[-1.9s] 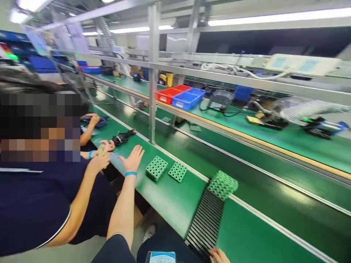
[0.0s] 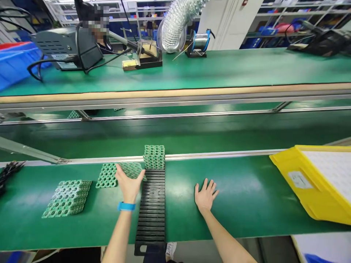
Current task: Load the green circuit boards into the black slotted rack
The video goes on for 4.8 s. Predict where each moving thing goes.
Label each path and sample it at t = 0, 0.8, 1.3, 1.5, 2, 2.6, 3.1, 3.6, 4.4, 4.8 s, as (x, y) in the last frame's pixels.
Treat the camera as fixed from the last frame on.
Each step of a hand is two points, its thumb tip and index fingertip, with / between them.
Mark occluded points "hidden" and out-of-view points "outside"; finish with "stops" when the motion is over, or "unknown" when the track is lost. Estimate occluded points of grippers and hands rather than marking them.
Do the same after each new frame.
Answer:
green circuit board: (132, 171) (152, 164) (152, 162) (153, 162) (156, 164) (156, 164) hidden hidden hidden hidden
green circuit board: (108, 175) (108, 175) (108, 175) (108, 175) (109, 172) (107, 173) (150, 170) (154, 168) stops
left hand: (141, 168)/(114, 162) (162, 164)/(138, 161) (162, 163)/(139, 160) (164, 164)/(141, 162) (120, 169)/(102, 168) (121, 169)/(96, 170) (161, 168)/(134, 168) (164, 167)/(140, 167) (134, 179)/(118, 178) outside

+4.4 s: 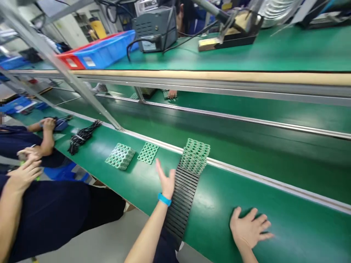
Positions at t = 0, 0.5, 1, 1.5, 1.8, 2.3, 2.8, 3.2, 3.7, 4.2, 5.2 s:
green circuit board: (148, 153) (148, 153) (148, 153) (148, 153) (149, 151) (151, 151) (187, 166) (187, 165) (189, 167) (192, 167) (192, 167)
green circuit board: (118, 155) (118, 155) (118, 155) (118, 155) (118, 155) (118, 155) (118, 155) (118, 155) (118, 155) (118, 155) (130, 157)
left hand: (169, 166)/(155, 159) (39, 179)/(77, 161) (22, 199)/(66, 168) (128, 154)/(137, 152) (158, 153)/(145, 145) (160, 154)/(142, 143) (197, 172)/(173, 159) (200, 173)/(176, 160) (200, 172)/(177, 160) (143, 153)/(127, 146) (142, 161)/(119, 147)

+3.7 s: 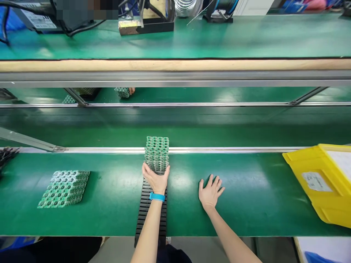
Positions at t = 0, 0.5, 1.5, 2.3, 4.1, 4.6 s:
green circuit board: (59, 189) (59, 189) (76, 185) (153, 166) (156, 164) (156, 164)
green circuit board: hidden hidden (58, 190) (58, 190) (60, 184) (133, 187)
left hand: (166, 165)/(142, 162) (99, 171)/(70, 171) (96, 182)/(51, 180) (167, 170)/(137, 169) (78, 182)/(40, 182) (149, 184)/(110, 186)

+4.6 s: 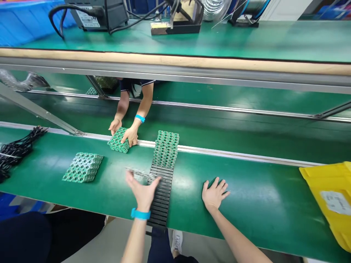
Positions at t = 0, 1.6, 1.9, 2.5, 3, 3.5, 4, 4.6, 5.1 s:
green circuit board: (141, 175) (164, 162) (164, 162) (164, 162) hidden hidden hidden hidden hidden
green circuit board: (80, 167) (80, 167) (82, 163) (75, 161) (160, 174) (161, 171) (161, 165) stops
left hand: (157, 175)/(122, 170) (139, 172)/(114, 169) (91, 165)/(70, 163) (92, 162)/(61, 160) (172, 174)/(141, 168) (174, 171)/(145, 167) (166, 170)/(142, 164) (137, 151)/(153, 145) (142, 154)/(154, 147)
right hand: (208, 182)/(217, 179) (208, 183)/(218, 180) (208, 182)/(218, 179) (209, 183)/(219, 180) (208, 182)/(218, 180) (208, 182)/(218, 180) (208, 183)/(217, 180) (191, 170)/(191, 163) (182, 164)/(175, 156)

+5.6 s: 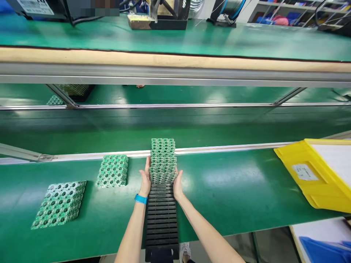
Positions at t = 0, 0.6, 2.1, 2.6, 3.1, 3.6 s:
green circuit board: (112, 170) (116, 166) (164, 192) (168, 194) (180, 227) (187, 242)
left hand: (140, 169)/(149, 156) (126, 163)/(102, 160) (175, 189)/(148, 189) (179, 193)/(151, 190) (177, 235)/(178, 217) (178, 245)/(190, 229)
right hand: (180, 170)/(171, 161) (203, 161)/(209, 157) (200, 163)/(207, 159) (199, 163)/(207, 159) (195, 207)/(186, 201) (193, 225)/(189, 230)

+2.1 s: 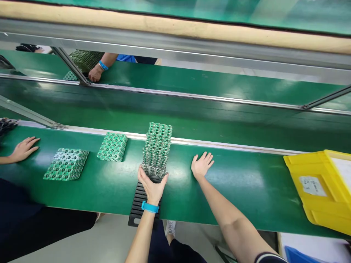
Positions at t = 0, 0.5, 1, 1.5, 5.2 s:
green circuit board: (154, 172) (156, 175) (161, 203) (164, 216) (143, 250)
left hand: (165, 172)/(139, 167) (167, 176)/(140, 167) (158, 210)/(160, 194) (158, 218)/(170, 207) (112, 245)/(131, 240)
right hand: (197, 156)/(205, 153) (196, 156)/(205, 153) (177, 190)/(171, 184) (171, 203)/(169, 207) unknown

